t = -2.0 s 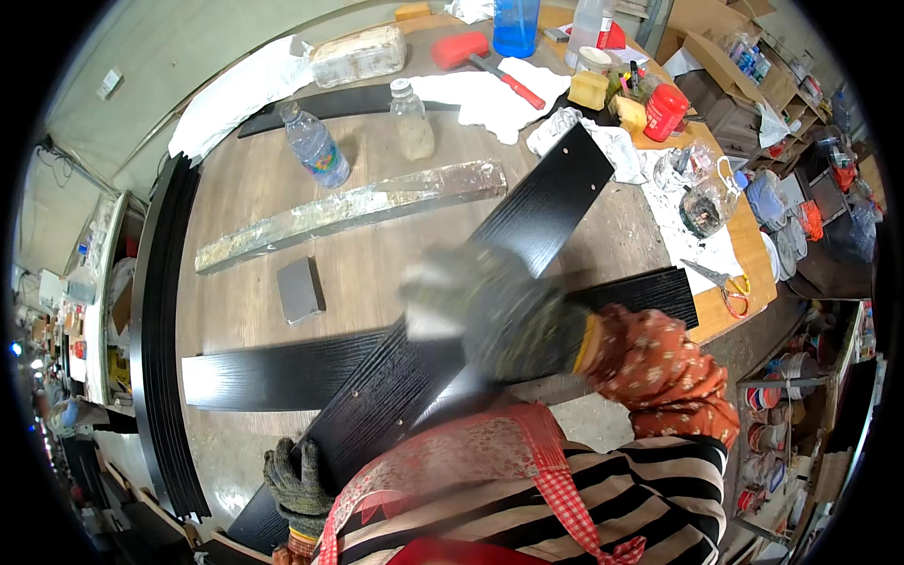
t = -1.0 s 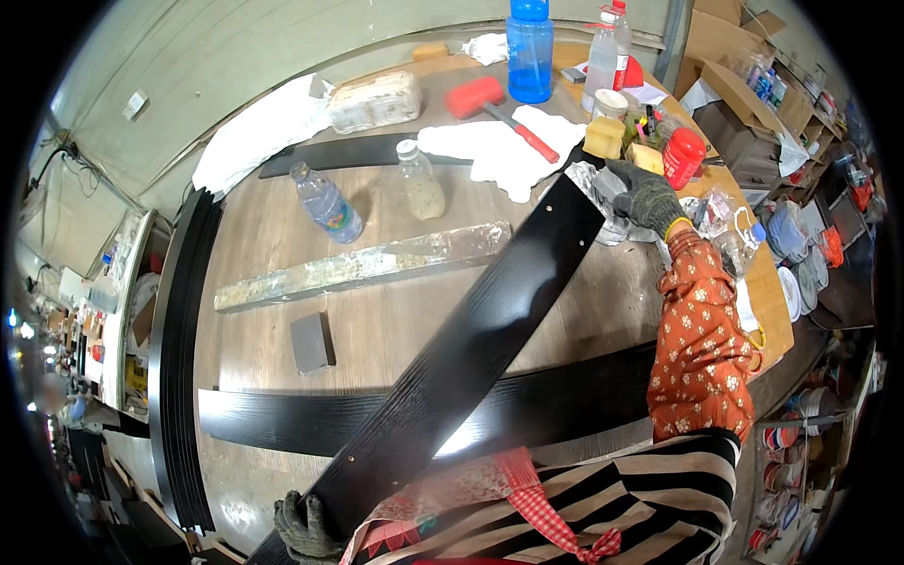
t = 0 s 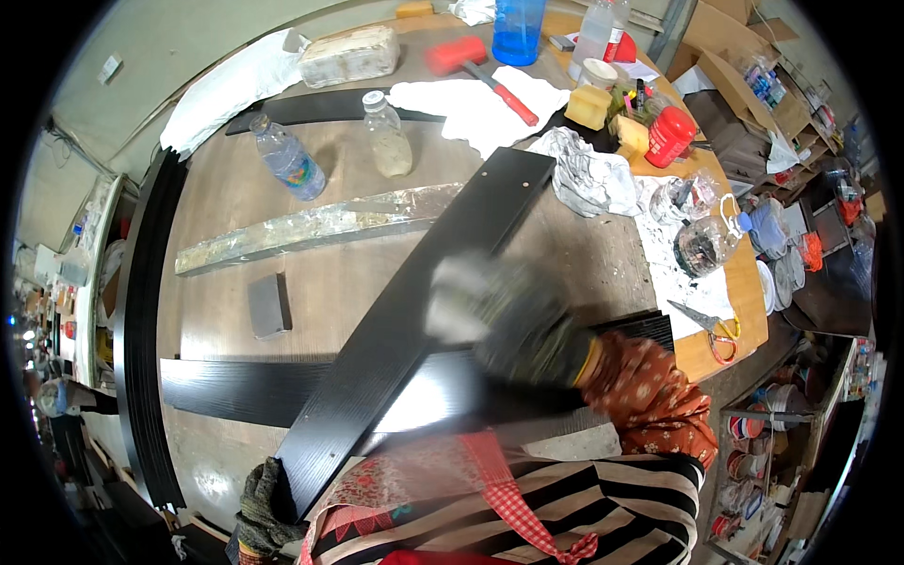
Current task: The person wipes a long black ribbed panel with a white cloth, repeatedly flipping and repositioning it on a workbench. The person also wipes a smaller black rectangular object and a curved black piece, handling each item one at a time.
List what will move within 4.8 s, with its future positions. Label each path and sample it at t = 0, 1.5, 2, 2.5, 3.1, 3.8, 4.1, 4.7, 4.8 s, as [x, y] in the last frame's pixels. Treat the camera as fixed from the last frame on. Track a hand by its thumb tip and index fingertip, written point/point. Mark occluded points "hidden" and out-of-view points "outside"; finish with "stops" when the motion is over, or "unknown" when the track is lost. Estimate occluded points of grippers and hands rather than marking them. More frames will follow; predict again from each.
long black panel with drilled holes: [403, 332] [390, 339] [405, 332] [392, 355] [373, 371] [176, 352] [133, 401] [107, 347] [127, 332]
crumpled white cloth: [589, 175] [589, 175] [589, 175] [616, 192] [657, 221] [247, 373] [178, 375] [329, 370] [419, 335]
worn light gray sanding block: [455, 304] [627, 261] [668, 253] hidden hidden hidden hidden [668, 267] [668, 267]
dark gray sanding block: [268, 304] [268, 304] [268, 304] [268, 304] [268, 304] [268, 304] [255, 315] [229, 339] [215, 338]
small pale yellow sponge piece: hidden hidden hidden hidden hidden hidden hidden [164, 399] [152, 417]
left hand: [314, 530]/[271, 466] [284, 490]/[259, 432] [293, 477]/[267, 433] [308, 481]/[274, 434] [337, 483]/[281, 439] [286, 535]/[234, 536] [305, 556]/[257, 563] [265, 511]/[211, 508] [268, 508]/[209, 499]
right hand: [478, 316]/[450, 277] [610, 298]/[616, 245] [655, 289]/[683, 249] [578, 175]/[583, 131] [745, 197]/[736, 173] [254, 402]/[232, 378] [166, 351]/[154, 339] [398, 340]/[384, 316] [493, 308]/[487, 283]

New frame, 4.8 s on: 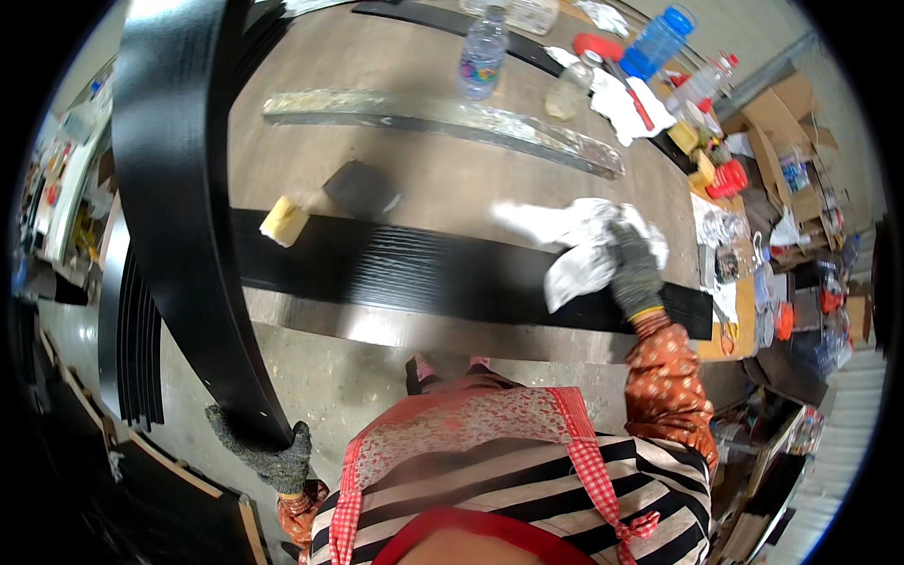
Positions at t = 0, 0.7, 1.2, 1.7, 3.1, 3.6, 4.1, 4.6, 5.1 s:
long black panel with drilled holes: [169, 155] [373, 79] [341, 52] [222, 155] [161, 218] [167, 246] [143, 258] [85, 273] [254, 55]
crumpled white cloth: [582, 243] [721, 316] [666, 322] [699, 254] [595, 210] [442, 224] [234, 173] [253, 205] [648, 277]
dark gray sanding block: [362, 189] [362, 189] [362, 189] [362, 189] [362, 189] [362, 189] [236, 136] [245, 140] [245, 140]
left hand: [296, 427]/[215, 412] [303, 414]/[225, 372] [353, 439]/[245, 383] [340, 439]/[231, 413] [312, 426]/[227, 414] [317, 448]/[238, 452] [328, 465]/[259, 480] [302, 453]/[237, 466] [311, 425]/[235, 400]
right hand: [609, 246]/[608, 226] [705, 349]/[723, 335] [664, 331]/[669, 311] [690, 257]/[692, 225] [609, 224]/[630, 193] [461, 261]/[429, 231] [214, 186]/[199, 174] [227, 243]/[221, 232] [646, 291]/[656, 267]

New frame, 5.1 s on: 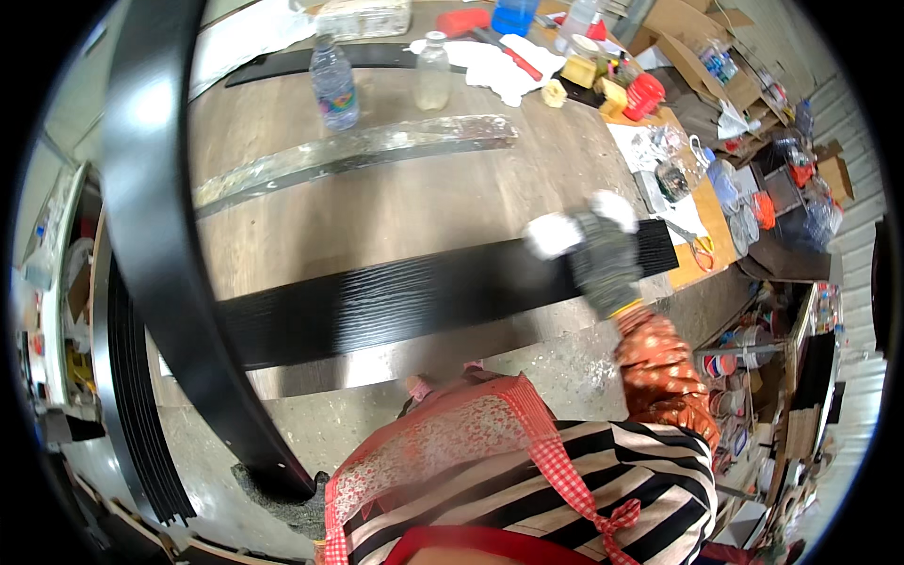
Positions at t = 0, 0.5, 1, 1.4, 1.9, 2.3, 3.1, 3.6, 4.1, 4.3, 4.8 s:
long black panel with drilled holes: [148, 184] [503, 229] [493, 272] [477, 287] [448, 284] [384, 298] [370, 308] [308, 320] [296, 312] [334, 314] [383, 302]
crumpled white cloth: [572, 229] [688, 257] [700, 266] [532, 243] [527, 241] [512, 247] [310, 275] [166, 283] [153, 292] [252, 213] [200, 269]
left hand: [310, 471]/[240, 469] [344, 398]/[301, 335] [367, 350]/[364, 265] [371, 348]/[364, 263] [398, 337]/[385, 253] [514, 296]/[497, 252] [291, 297]/[263, 280] [162, 304]/[147, 294] [152, 299]/[135, 296] [256, 276]/[236, 252] [199, 296]/[187, 269]
right hand: [582, 242]/[582, 214] [691, 270]/[712, 257] [703, 284]/[725, 274] [545, 249]/[545, 221] [543, 253]/[538, 223] [513, 248]/[513, 176] [507, 240]/[499, 220] [532, 222]/[531, 211] [530, 221]/[529, 210] [530, 223]/[529, 216] [508, 230]/[514, 217]

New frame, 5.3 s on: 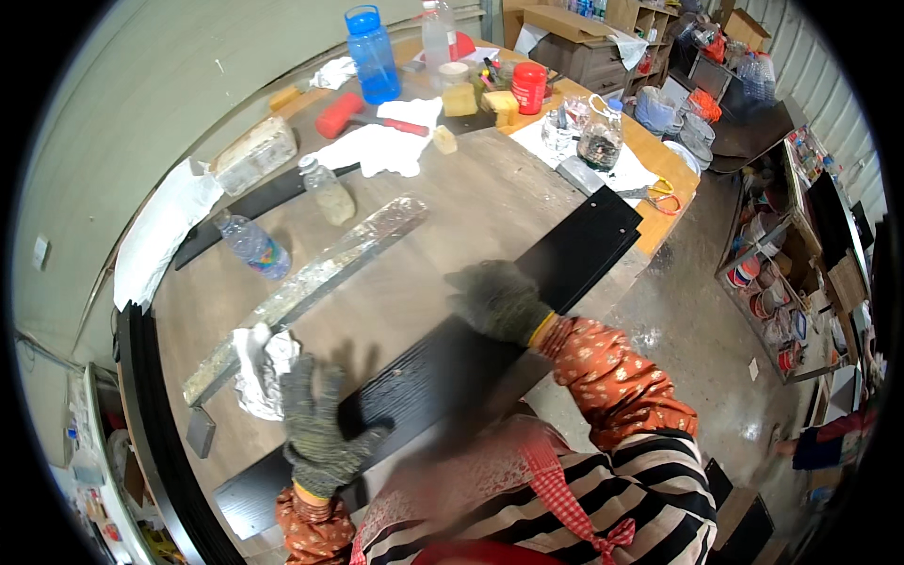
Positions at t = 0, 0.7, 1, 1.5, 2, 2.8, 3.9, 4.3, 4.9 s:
long black panel with drilled holes: [445, 367] [467, 357] [471, 366] [486, 365] [488, 378] [489, 363] [434, 377] [359, 431] [283, 516]
worn light gray sanding block: [579, 175] [579, 175] [579, 175] [579, 175] [579, 175] [590, 155] [567, 203] [429, 327] [217, 548]
left hand: [383, 429]/[332, 363] [435, 436]/[394, 381] [437, 435]/[392, 384] [438, 429]/[395, 384] [442, 427]/[396, 384] [438, 434]/[388, 383] [443, 422]/[388, 374] [339, 502]/[282, 496] [316, 495]/[292, 486]
right hand: [457, 301]/[461, 283] [520, 163]/[515, 149] [470, 177]/[467, 159] [533, 133]/[532, 115] [507, 114]/[510, 102] [585, 168]/[583, 144] [581, 219]/[557, 182] [464, 318]/[418, 295] [238, 511]/[210, 498]

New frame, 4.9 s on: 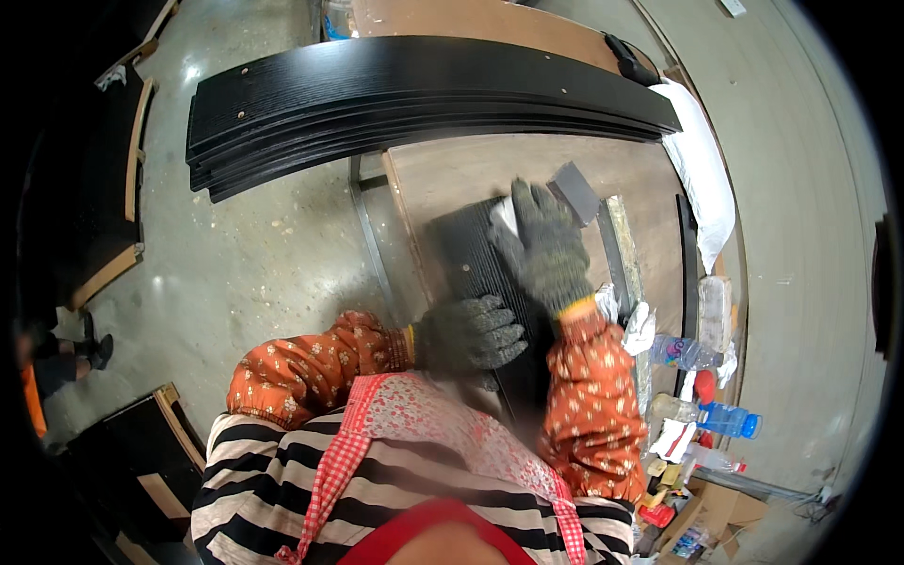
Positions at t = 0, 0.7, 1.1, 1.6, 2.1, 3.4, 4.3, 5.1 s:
long black panel with drilled holes: [520, 370] [487, 356] [486, 362] [489, 344] [491, 349] [497, 337] [519, 411] [526, 460]
crumpled white cloth: [624, 319] [624, 319] [624, 319] [612, 319] [548, 291] [576, 321] [620, 509] outside
worn light gray sanding block: [504, 219] [602, 312] [613, 423] [612, 498] stops
left hand: [493, 363]/[516, 344] [463, 353]/[485, 324] [440, 250]/[459, 216] [454, 218]/[437, 191] [480, 227]/[444, 190] [473, 226]/[440, 190] [467, 219]/[461, 168] [516, 454]/[571, 451]
right hand: [499, 231]/[526, 188] [582, 326]/[616, 303] [629, 476]/[657, 479] [588, 343]/[616, 317] [529, 324]/[556, 282] [556, 345]/[583, 315] [604, 505]/[625, 510] [579, 560]/outside

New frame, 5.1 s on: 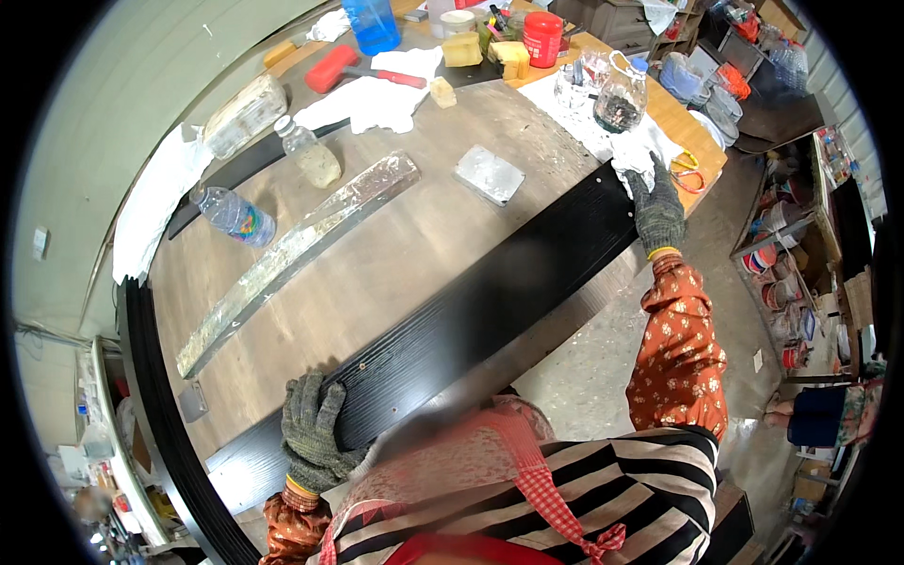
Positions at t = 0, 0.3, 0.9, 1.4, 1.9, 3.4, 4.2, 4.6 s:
long black panel with drilled holes: [445, 336] [452, 336] [436, 315] [441, 316] [408, 343] [386, 369] [357, 399] [360, 407]
crumpled white cloth: [637, 158] [545, 235] [595, 126] [577, 105] [499, 187] [328, 183] [207, 211] [188, 203]
left hand: [371, 439]/[339, 386] [377, 431]/[346, 378] [325, 428]/[324, 393] [335, 428]/[326, 401] [333, 420]/[323, 386] [335, 431]/[328, 390] [317, 460]/[313, 427] [301, 460]/[306, 439]
right hand: [626, 178]/[649, 156] [550, 276]/[571, 235] [571, 171]/[594, 124] [583, 128]/[594, 95] [507, 214]/[505, 161] [360, 113]/[334, 88] [216, 204]/[199, 180] [194, 167]/[187, 151]

